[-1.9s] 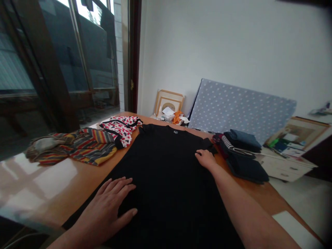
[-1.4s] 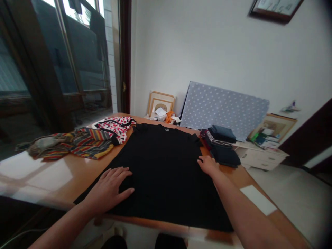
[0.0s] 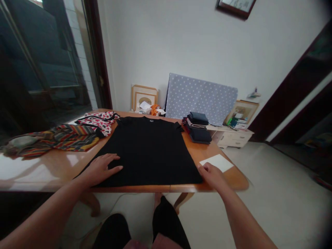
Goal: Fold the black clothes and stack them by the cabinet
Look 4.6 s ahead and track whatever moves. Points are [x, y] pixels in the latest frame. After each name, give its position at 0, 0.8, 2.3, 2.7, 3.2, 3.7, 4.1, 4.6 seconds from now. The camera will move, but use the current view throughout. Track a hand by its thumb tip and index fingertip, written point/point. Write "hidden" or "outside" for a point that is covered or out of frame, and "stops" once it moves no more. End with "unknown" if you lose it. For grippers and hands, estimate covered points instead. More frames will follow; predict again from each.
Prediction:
black T-shirt: [146, 145] [147, 147] [146, 159] [150, 164] [150, 164] [150, 164] [150, 164] [148, 160]
left hand: [122, 167]/[121, 158] [129, 185]/[130, 180] [118, 221]/[120, 225] [119, 165]/[120, 164] [129, 151]/[128, 152] [135, 142]/[136, 143] stops
right hand: [200, 166]/[204, 174] [198, 174]/[204, 180] [206, 200]/[211, 207] [186, 165]/[185, 163] [184, 165]/[185, 163] [171, 147]/[171, 146] [163, 134]/[163, 134] [159, 131]/[158, 130]

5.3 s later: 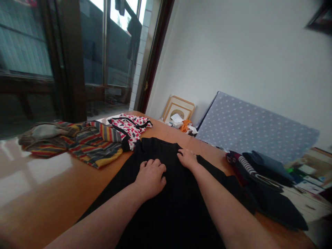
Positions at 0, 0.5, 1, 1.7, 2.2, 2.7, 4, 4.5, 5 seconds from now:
black T-shirt: [172, 201] [170, 202] [175, 222] [175, 222] [179, 214] [183, 217] hidden [180, 206] [183, 207]
right hand: [178, 153]/[178, 151] [172, 153]/[171, 152] [166, 164]/[166, 159] stops

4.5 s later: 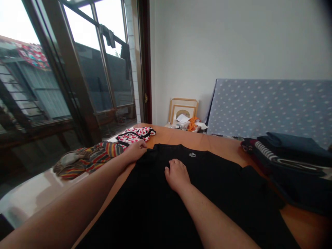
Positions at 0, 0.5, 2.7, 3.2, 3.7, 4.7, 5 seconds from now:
left hand: [144, 152]/[145, 150] [140, 153]/[136, 158] [132, 145]/[130, 146] [137, 144]/[134, 145] unknown

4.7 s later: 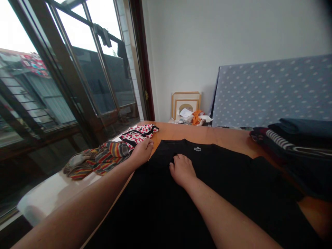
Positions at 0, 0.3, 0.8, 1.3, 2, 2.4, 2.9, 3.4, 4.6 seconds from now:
black T-shirt: [184, 202] [184, 203] [184, 205] [183, 203] [190, 205] [190, 205] [190, 205] [193, 202] [197, 199]
left hand: [153, 144]/[153, 147] [147, 161]/[149, 162] [145, 162]/[143, 164] [167, 154]/[169, 151] [172, 160]/[169, 152] [172, 159]/[170, 152] [173, 158]/[173, 151] [202, 153]/[200, 149] [267, 150]/[268, 151]
right hand: [171, 164]/[173, 161] [171, 163]/[173, 161] [171, 163]/[174, 162] [172, 163]/[173, 161] [186, 151]/[183, 148] [212, 151]/[207, 152] [266, 179]/[261, 181] [327, 191]/[314, 192] [330, 198]/[325, 194]

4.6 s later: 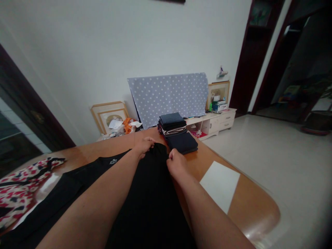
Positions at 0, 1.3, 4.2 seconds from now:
left hand: [153, 144]/[155, 144] [150, 147]/[148, 146] unknown
right hand: [172, 160]/[170, 159] [164, 163]/[164, 163] [163, 176]/[161, 177]

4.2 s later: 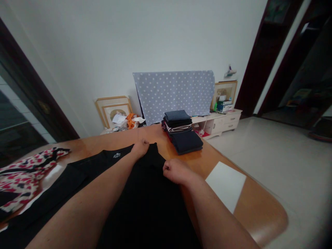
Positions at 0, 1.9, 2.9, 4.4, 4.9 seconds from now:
black T-shirt: [126, 207] outside outside [118, 213] [118, 217]
right hand: [167, 173]/[164, 174] [204, 234]/[205, 237] outside/[207, 246] unknown

